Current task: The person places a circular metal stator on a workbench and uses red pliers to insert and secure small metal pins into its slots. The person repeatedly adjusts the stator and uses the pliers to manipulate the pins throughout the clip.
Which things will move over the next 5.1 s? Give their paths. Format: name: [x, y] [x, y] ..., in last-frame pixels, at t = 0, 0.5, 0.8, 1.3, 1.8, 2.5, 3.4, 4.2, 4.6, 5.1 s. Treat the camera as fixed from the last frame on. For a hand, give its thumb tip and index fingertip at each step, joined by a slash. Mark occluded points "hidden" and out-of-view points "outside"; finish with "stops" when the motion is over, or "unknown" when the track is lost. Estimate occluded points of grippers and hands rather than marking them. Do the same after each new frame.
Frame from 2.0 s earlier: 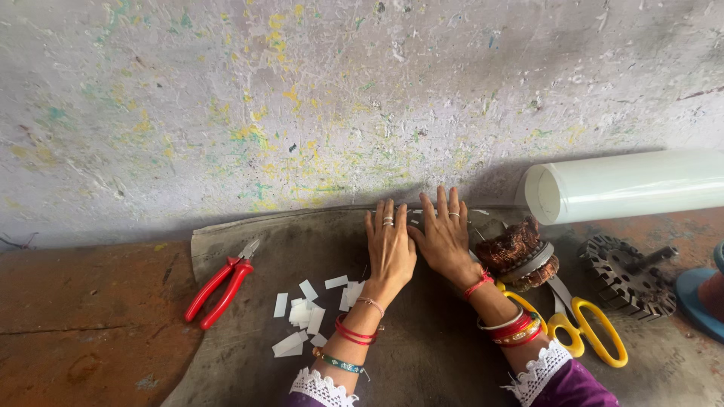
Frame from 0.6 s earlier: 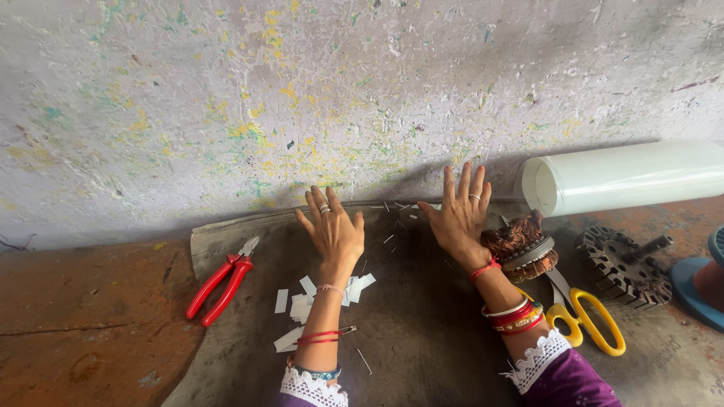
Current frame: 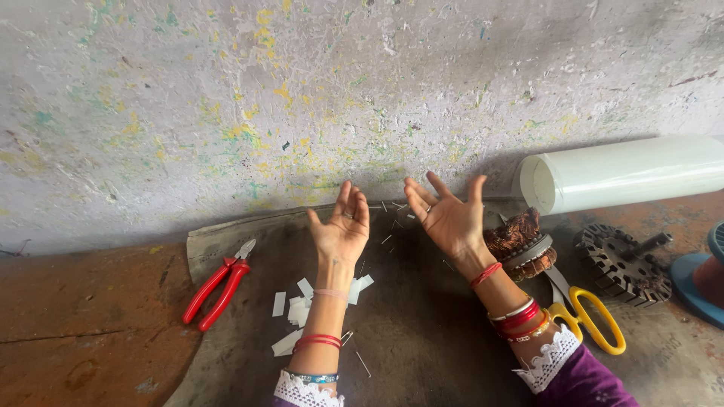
left hand: [305, 207]/[347, 182] [301, 214]/[343, 189] [304, 212]/[346, 191] [341, 197]/[361, 191] [395, 225]/[398, 204] [406, 232]/[375, 205] [407, 234]/[373, 212] [403, 232]/[375, 212] stops
right hand: [487, 174]/[427, 170] [503, 179]/[443, 169] [502, 178]/[446, 170] [422, 186]/[432, 171] [405, 219]/[419, 180] [409, 232]/[416, 188] [402, 229]/[421, 190] stops

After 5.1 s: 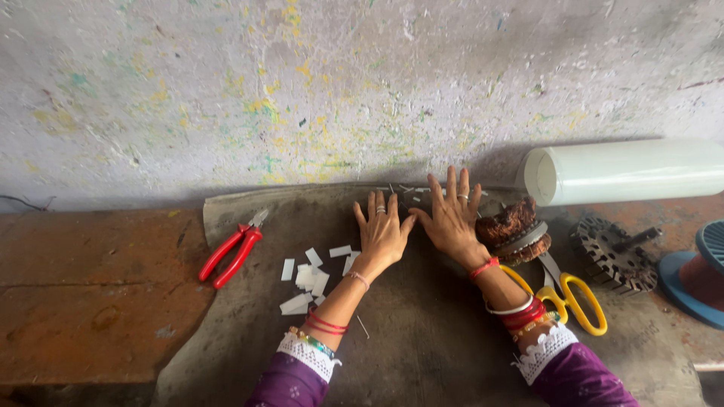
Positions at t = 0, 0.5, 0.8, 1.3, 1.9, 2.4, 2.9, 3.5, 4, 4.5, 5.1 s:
dark slotted metal stator with shaft: [615, 253] [615, 253] [615, 253] [615, 253] [615, 253] [615, 253] [615, 253] [615, 253] [622, 228] [414, 211] [405, 217]
left hand: [414, 217]/[392, 195] [413, 215]/[393, 193] [414, 216]/[392, 195] [411, 215]/[394, 193] [411, 217]/[394, 194] [411, 216]/[394, 194] [402, 204]/[393, 187] [402, 193]/[399, 208] [389, 188]/[390, 197] [356, 174]/[364, 179] [386, 196]/[378, 191]
right hand: [413, 212]/[434, 174] [414, 208]/[438, 168] [414, 209]/[439, 170] [415, 208]/[438, 168] [415, 208]/[438, 169] [415, 207]/[438, 168] [420, 208]/[427, 164] [629, 225]/[683, 203] [647, 208]/[645, 200] [416, 187]/[423, 152] [417, 193]/[417, 172]

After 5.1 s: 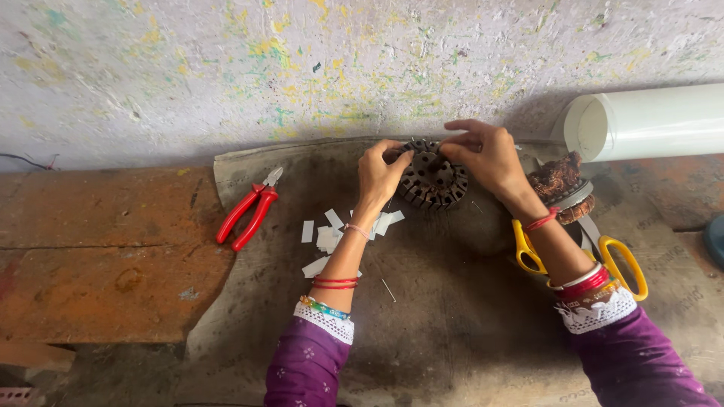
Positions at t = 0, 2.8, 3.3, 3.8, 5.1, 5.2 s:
left hand: [410, 153]/[401, 148] [406, 168]/[426, 149] [410, 158]/[414, 140] [403, 154]/[403, 138] [404, 159]/[395, 152] [393, 149]/[386, 145]

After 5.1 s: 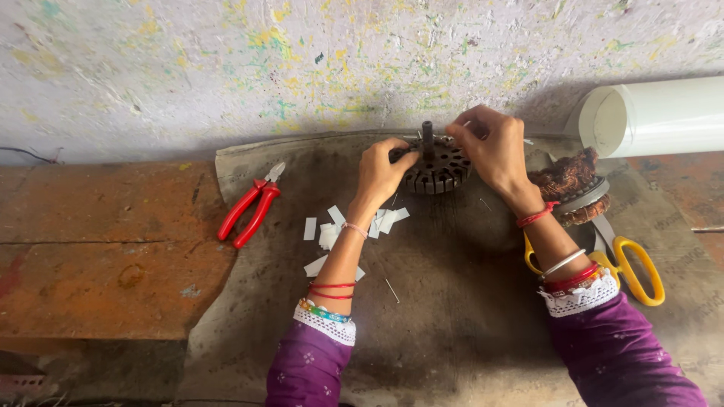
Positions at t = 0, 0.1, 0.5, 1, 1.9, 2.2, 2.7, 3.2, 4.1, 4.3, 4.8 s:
dark slotted metal stator with shaft: [433, 165] [435, 166] [435, 166] [435, 166] [435, 166] [435, 166] [439, 165] [426, 154] [421, 165] [421, 163] [411, 152]
red-handled pliers: [257, 201] [257, 201] [257, 201] [254, 206] [423, 136] [458, 129] [497, 120] [486, 122] [480, 199] [483, 207] [472, 203]
left hand: [415, 153]/[406, 146] [405, 143]/[396, 139] [299, 171]/[282, 154] [281, 183]/[269, 172] [397, 108]/[393, 99] [409, 115]/[399, 102] [409, 153]/[409, 157] [404, 154]/[393, 140] [424, 162]/[415, 125] [436, 166]/[413, 122] [418, 138]/[393, 114]
right hand: [456, 132]/[457, 123] [463, 129]/[457, 119] [467, 130]/[465, 121] [473, 122]/[471, 117] [412, 192]/[416, 130] [440, 149]/[439, 142] [477, 121]/[475, 128] [472, 125]/[463, 128] [482, 191]/[467, 206] [482, 203]/[470, 217] [472, 211]/[479, 226]

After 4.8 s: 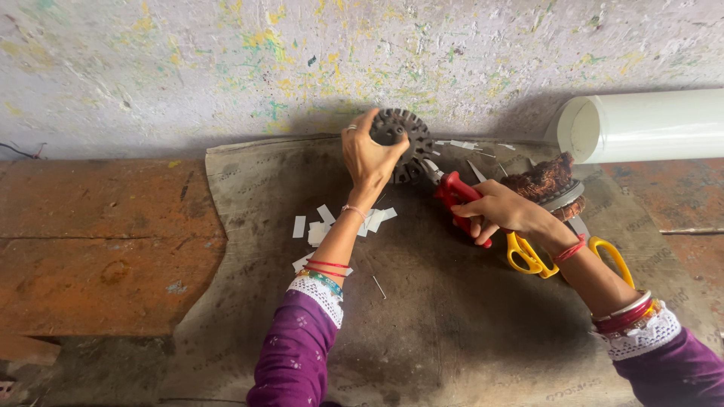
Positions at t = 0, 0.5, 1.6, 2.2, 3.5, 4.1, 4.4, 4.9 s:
left hand: [404, 136]/[380, 113] [400, 135]/[367, 105] [405, 142]/[375, 118] [407, 146]/[376, 127] [406, 150]/[380, 125] [406, 149]/[381, 124] [406, 150]/[382, 124] [408, 150]/[387, 128]
right hand: [455, 206]/[461, 221] [446, 206]/[459, 215] [448, 215]/[453, 216] [439, 221]/[463, 223] [446, 204]/[467, 225] [440, 198]/[464, 222] [440, 202]/[463, 219] [447, 186]/[459, 211]

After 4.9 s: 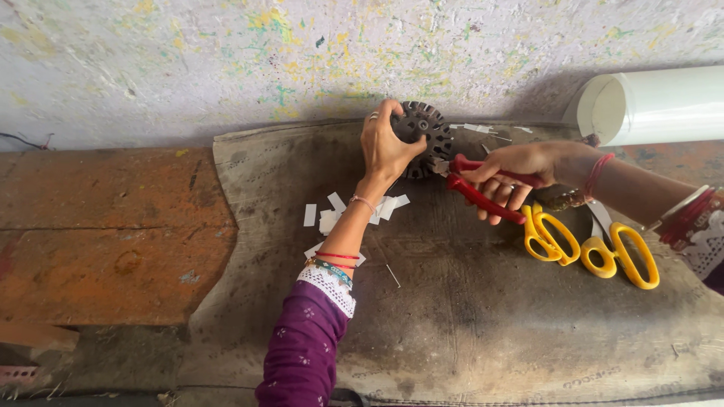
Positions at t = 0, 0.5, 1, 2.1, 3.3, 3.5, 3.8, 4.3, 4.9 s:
red-handled pliers: [473, 179] [471, 176] [461, 196] [457, 203] [492, 164] [493, 155] [492, 153] stops
copper-wound motor stator: [566, 187] [566, 187] [566, 187] [544, 123] [551, 125] stops
left hand: [422, 136]/[401, 114] [423, 135]/[399, 115] [422, 135]/[399, 108] [423, 137]/[398, 108] [429, 137]/[396, 104] [424, 135]/[392, 110] stops
right hand: [463, 173]/[475, 199] [464, 171]/[464, 189] [467, 182]/[480, 173] [508, 149]/[528, 141] [507, 188]/[500, 148] [508, 180]/[498, 132] [508, 176]/[498, 126] [508, 169]/[500, 122] [502, 159]/[494, 122]

